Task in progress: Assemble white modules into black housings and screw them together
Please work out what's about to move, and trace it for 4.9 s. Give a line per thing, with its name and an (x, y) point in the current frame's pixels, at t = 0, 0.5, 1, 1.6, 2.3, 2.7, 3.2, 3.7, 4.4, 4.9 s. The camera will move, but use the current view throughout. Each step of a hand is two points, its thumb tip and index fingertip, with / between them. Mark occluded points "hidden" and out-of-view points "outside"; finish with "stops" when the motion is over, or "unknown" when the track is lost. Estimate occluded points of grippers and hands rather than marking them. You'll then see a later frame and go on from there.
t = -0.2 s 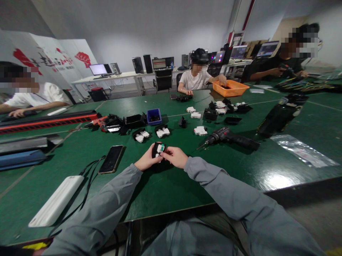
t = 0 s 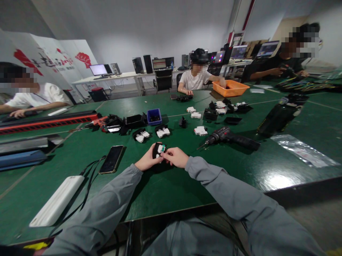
black housing with white module: (159, 150) (159, 151) (159, 151) (158, 151) (147, 145) (149, 146) (153, 149) (156, 149) (150, 146) (149, 145)
left hand: (164, 159)/(163, 144) (164, 159)/(163, 144) (164, 159)/(163, 144) (162, 157)/(161, 144) (146, 143)/(151, 140) (148, 144)/(153, 141) (153, 148)/(154, 143) (160, 151)/(158, 144) (152, 144)/(153, 143) (150, 143)/(150, 143)
right hand: (160, 155)/(164, 160) (161, 155)/(165, 159) (162, 155)/(165, 158) (161, 153)/(165, 160) (180, 146)/(179, 146) (176, 149)/(176, 150) (175, 150)/(174, 152) (162, 152)/(161, 151) (165, 149)/(165, 150) (161, 148)/(159, 146)

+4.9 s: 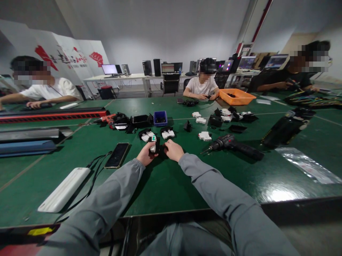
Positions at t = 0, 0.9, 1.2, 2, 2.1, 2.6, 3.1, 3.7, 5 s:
black cordless drill: (231, 144) (231, 144) (231, 144) (231, 143) (231, 143) (231, 143) (204, 140) (196, 149) (197, 149)
left hand: (155, 143)/(156, 144) (162, 151)/(158, 138) (163, 152)/(159, 139) (163, 153)/(160, 140) (163, 153)/(160, 139) (162, 153)/(159, 140) (155, 142)/(149, 137) (157, 144)/(152, 137) (158, 146)/(152, 137)

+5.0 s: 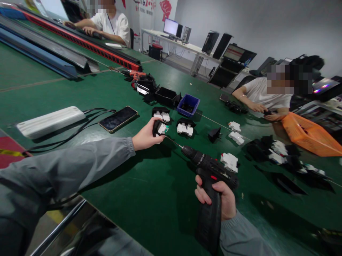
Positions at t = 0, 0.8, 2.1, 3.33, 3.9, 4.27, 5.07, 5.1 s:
black housing with white module: (161, 129) (162, 131) (159, 131) (203, 138) (199, 136) stops
black cordless drill: (210, 179) (209, 179) (214, 183) (228, 206) (227, 197) (259, 214) (279, 228) (279, 228)
left hand: (164, 137)/(163, 122) (164, 139)/(164, 122) (161, 139)/(165, 122) (200, 143)/(214, 137) (178, 146)/(186, 143) (164, 152)/(167, 155) (163, 154)/(166, 158) (162, 154)/(166, 158)
right hand: (212, 185)/(201, 182) (211, 185)/(200, 184) (210, 186)/(197, 186) (206, 185)/(203, 183) (214, 178)/(207, 180) (248, 209)/(244, 213) (215, 134)/(216, 131) (213, 133)/(214, 131)

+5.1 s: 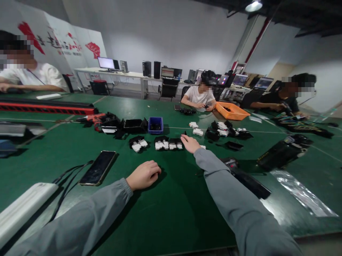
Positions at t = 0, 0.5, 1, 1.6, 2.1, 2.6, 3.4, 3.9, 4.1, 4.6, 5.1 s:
black plastic housing: (184, 135) (181, 140) (155, 167) (154, 169) (154, 169) (152, 167) (154, 166) (154, 166) (154, 166) (156, 168) (162, 171)
white plastic module: (203, 147) (203, 147) (203, 147) (203, 151) (195, 152) (172, 172) (178, 165) (178, 165) (172, 173) stops
left hand: (156, 173)/(160, 175) (161, 166)/(164, 159) (159, 163)/(161, 163) (160, 164)/(166, 161) (161, 164)/(167, 163) (160, 161)/(165, 156) (157, 160)/(162, 161) (156, 159)/(161, 161) (155, 158)/(160, 159) (159, 162)/(164, 159) (164, 169)/(167, 158)
right hand: (182, 138)/(182, 136) (183, 157)/(185, 142) (190, 157)/(190, 153) (189, 160)/(193, 155) (189, 161)/(193, 161) (173, 183)/(177, 165) (190, 161)/(176, 163) (188, 162)/(177, 164) (177, 181)/(177, 168) (176, 184)/(177, 168) (171, 185)/(175, 161)

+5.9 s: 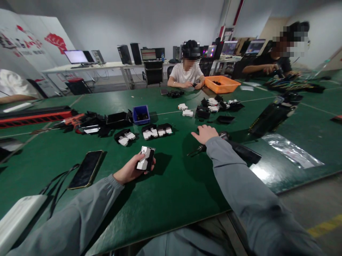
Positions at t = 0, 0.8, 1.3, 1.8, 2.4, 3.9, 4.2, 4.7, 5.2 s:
white plastic module: (144, 159) (144, 158) (146, 159) (146, 159) (147, 156) (150, 160) stops
small black fastener: (199, 129) (199, 129) (199, 129) (188, 133) (171, 141) hidden hidden hidden hidden
left hand: (146, 154)/(153, 154) (145, 160)/(151, 152) (147, 161)/(152, 152) (149, 160)/(153, 153) (150, 161)/(152, 151) (150, 167)/(155, 153) (148, 166)/(156, 153) stops
right hand: (192, 132)/(199, 130) (179, 126)/(175, 122) (181, 136)/(177, 133) (176, 143)/(175, 135) (172, 139)/(171, 148) (159, 170)/(150, 163) (175, 145)/(175, 143) (176, 147)/(176, 147) (175, 143)/(174, 143)

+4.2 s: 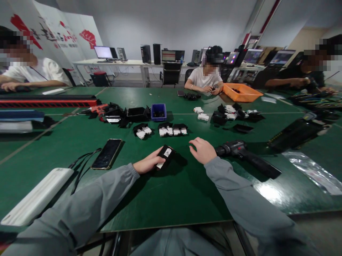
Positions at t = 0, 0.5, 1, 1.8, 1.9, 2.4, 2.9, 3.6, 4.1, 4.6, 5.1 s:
white plastic module: (164, 157) (165, 157) (166, 157) (166, 158) (165, 158) (168, 157) (170, 158) stops
left hand: (165, 161)/(171, 150) (167, 159)/(170, 150) (167, 160)/(170, 150) (167, 160)/(171, 152) (168, 160)/(170, 151) (170, 163)/(169, 147) (171, 165)/(171, 148) (171, 169)/(172, 148) (169, 170)/(171, 148) (168, 169)/(169, 144) (168, 167)/(169, 144)
right hand: (190, 146)/(189, 144) (190, 148)/(190, 148) (190, 144)/(188, 143) (187, 150)/(187, 151) (185, 150)/(184, 151) (175, 165)/(175, 166) (174, 164)/(177, 166) (181, 164)/(173, 161) (176, 173)/(169, 170) (174, 169)/(166, 161) (172, 169)/(166, 162)

